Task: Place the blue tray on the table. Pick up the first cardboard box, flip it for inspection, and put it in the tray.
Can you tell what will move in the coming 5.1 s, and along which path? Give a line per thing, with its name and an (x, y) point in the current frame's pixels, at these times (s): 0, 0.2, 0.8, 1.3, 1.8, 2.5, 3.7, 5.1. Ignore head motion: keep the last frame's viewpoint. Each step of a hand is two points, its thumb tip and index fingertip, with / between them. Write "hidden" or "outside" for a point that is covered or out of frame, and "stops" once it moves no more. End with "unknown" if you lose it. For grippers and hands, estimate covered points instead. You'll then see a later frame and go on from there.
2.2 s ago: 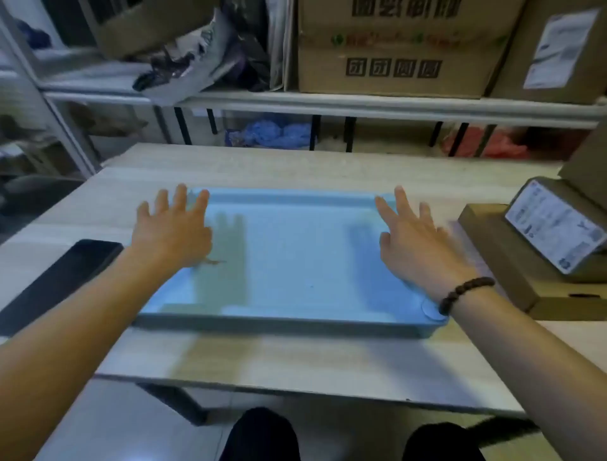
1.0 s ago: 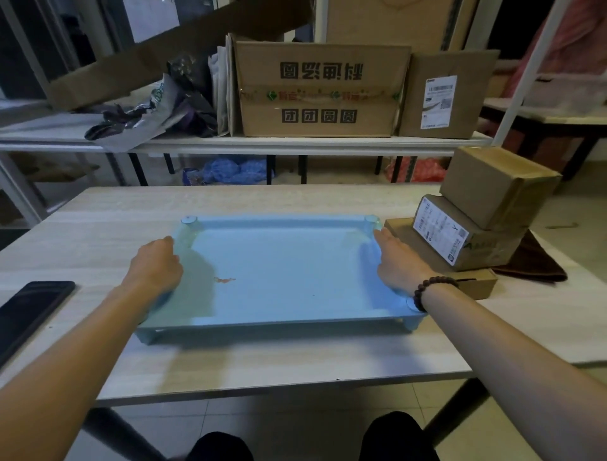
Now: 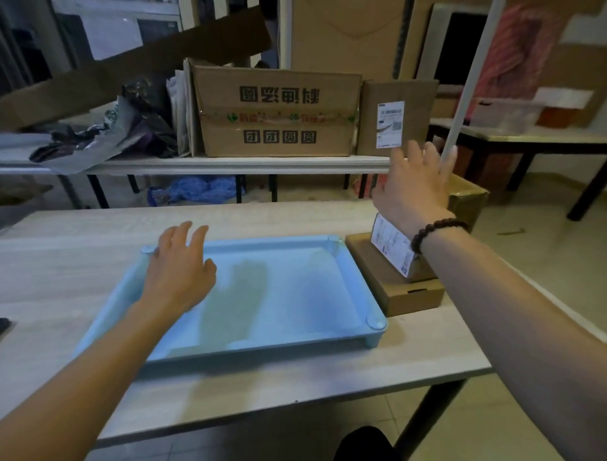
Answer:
small cardboard box with red-marked shipping label: (460, 200) (460, 200) (431, 194) (429, 189) (321, 187) (246, 223) (253, 255) (257, 236)
left hand: (207, 260)/(199, 226) (244, 260)/(239, 223) (253, 264)/(253, 225) (252, 265)/(253, 225) (263, 208)/(267, 206) (202, 224)/(221, 224) (201, 279)/(235, 231) (205, 242)/(178, 220)
right hand: (380, 186)/(394, 154) (394, 187)/(423, 160) (406, 202)/(418, 182) (403, 194)/(413, 188) (308, 220)/(308, 165) (256, 233)/(273, 197) (213, 266)/(272, 215) (256, 240)/(277, 218)

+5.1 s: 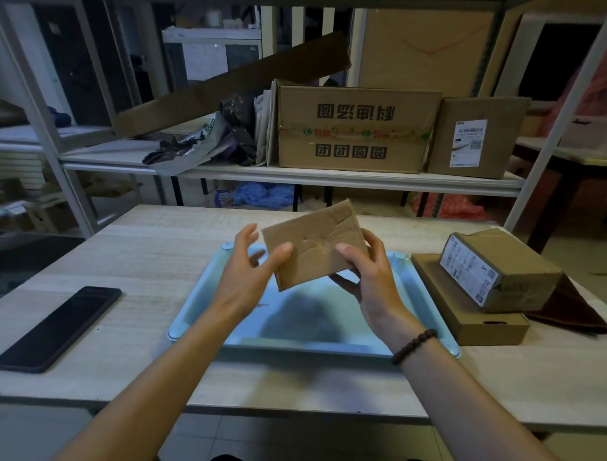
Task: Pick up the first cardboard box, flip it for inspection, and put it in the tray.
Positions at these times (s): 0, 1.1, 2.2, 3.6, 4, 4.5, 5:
small cardboard box with red-marked shipping label: (316, 245) (323, 249) (315, 259) (308, 242) (304, 253) (283, 246) (304, 252)
left hand: (290, 246)/(262, 223) (320, 293)/(286, 234) (297, 277)/(285, 249) (306, 266)/(245, 222) (289, 230)/(296, 244) (291, 283)/(256, 234) (292, 294)/(274, 238)
right hand: (334, 249)/(350, 230) (327, 246)/(342, 244) (338, 245)/(348, 244) (321, 253)/(357, 224) (305, 291)/(318, 231) (321, 262)/(337, 224) (296, 268)/(328, 233)

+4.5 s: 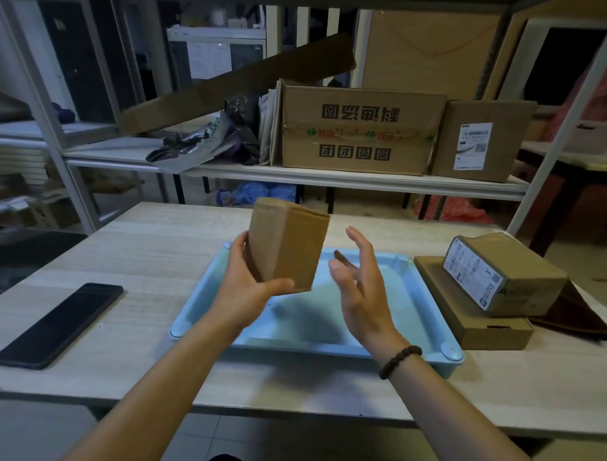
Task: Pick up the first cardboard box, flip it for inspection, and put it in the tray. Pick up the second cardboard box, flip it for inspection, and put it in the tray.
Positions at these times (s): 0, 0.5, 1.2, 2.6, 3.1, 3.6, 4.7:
small cardboard box with red-marked shipping label: (287, 245) (309, 253) (290, 257) (247, 260) (239, 258) stops
taped cardboard box with YAMALISA print: (503, 275) (503, 275) (503, 275) (503, 275) (503, 275) (501, 274) (494, 255)
left hand: (295, 283)/(260, 233) (295, 294)/(278, 237) (285, 255)/(293, 260) (268, 252)/(238, 226) (324, 273)/(326, 237) (343, 285)/(355, 251) (348, 283)/(364, 249)
right hand: (326, 263)/(342, 224) (300, 268)/(332, 234) (302, 311)/(315, 235) (319, 314)/(326, 285) (395, 255)/(396, 240) (441, 257)/(476, 243) (455, 255)/(489, 227)

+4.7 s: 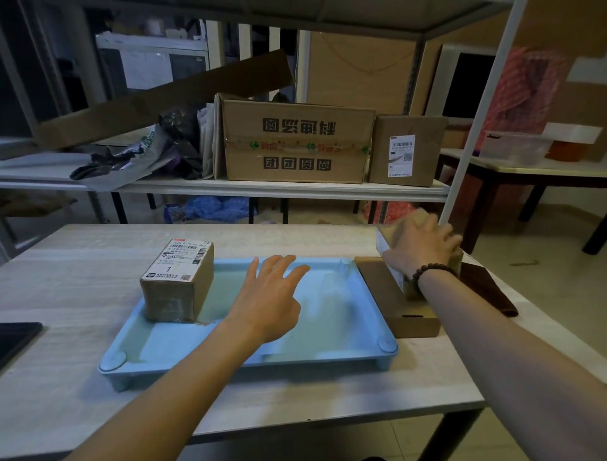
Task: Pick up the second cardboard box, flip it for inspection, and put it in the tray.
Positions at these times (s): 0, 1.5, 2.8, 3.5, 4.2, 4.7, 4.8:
taped cardboard box with YAMALISA print: (417, 253) (283, 266) (269, 254) (271, 262) (262, 266) (253, 267) (251, 263)
left hand: (291, 292)/(305, 257) (264, 263)/(255, 253) (260, 259)/(266, 260) (260, 264)/(263, 270) (247, 249)/(265, 273) (250, 241)/(258, 273) (258, 243)/(258, 271)
right hand: (388, 255)/(414, 228) (302, 235)/(294, 242) (278, 249)/(290, 241) (280, 253)/(275, 251) (295, 245)/(278, 251) (257, 283)/(290, 233) (246, 301)/(291, 227)

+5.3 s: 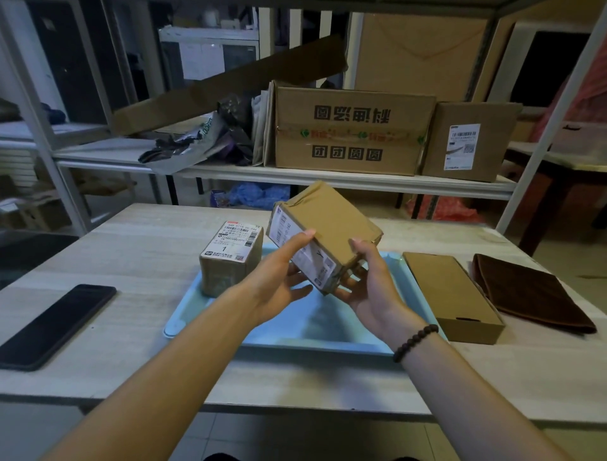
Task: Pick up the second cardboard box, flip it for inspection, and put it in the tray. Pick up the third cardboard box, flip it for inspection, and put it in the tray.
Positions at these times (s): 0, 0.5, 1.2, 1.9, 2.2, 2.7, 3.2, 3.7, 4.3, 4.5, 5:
taped cardboard box with YAMALISA print: (323, 236) (318, 233) (325, 229) (327, 270) (321, 247) (300, 250) (280, 265) stops
left hand: (318, 238)/(317, 246) (330, 258)/(291, 227) (316, 283)/(314, 231) (320, 266)/(311, 245) (312, 240)/(305, 245) (286, 230)/(300, 249) (264, 208)/(265, 196) (352, 268)/(364, 241) (369, 275)/(385, 260) (371, 278)/(387, 263) (371, 280)/(386, 274)
right hand: (349, 241)/(340, 241) (324, 241)/(351, 222) (351, 223)/(346, 226) (374, 229)/(333, 257) (366, 227)/(332, 238) (310, 254)/(305, 242) (296, 248)/(278, 255) (406, 261)/(421, 245) (417, 281)/(447, 284) (414, 278)/(454, 271) (413, 281)/(458, 267)

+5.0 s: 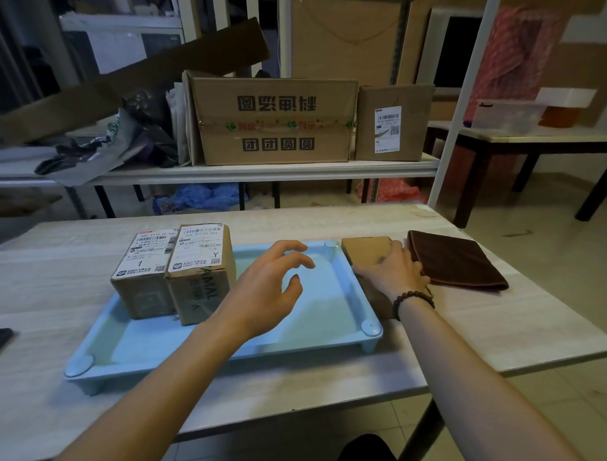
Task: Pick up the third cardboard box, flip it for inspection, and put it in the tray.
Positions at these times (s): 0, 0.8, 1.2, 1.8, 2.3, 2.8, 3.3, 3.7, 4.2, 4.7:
flat cardboard box with 12V4A label: (381, 272) (317, 216) (253, 223) (267, 232) (263, 222) (271, 232) (268, 222) (294, 209) (279, 186) (267, 196)
left hand: (299, 275)/(314, 267) (289, 232)/(270, 209) (247, 213)/(227, 192) (244, 234)/(241, 216) (245, 247)/(237, 214) (234, 239)/(241, 198) (248, 241)/(241, 210) (267, 249)/(258, 185) (249, 208)/(218, 181) (283, 231)/(261, 194)
right hand: (349, 267)/(390, 247) (291, 220)/(337, 190) (278, 212)/(305, 183) (305, 208)/(296, 214) (316, 206)/(296, 213) (290, 229)/(288, 228) (300, 216)/(295, 219) (328, 215)/(292, 215) (320, 207)/(286, 208) (304, 206)/(281, 204)

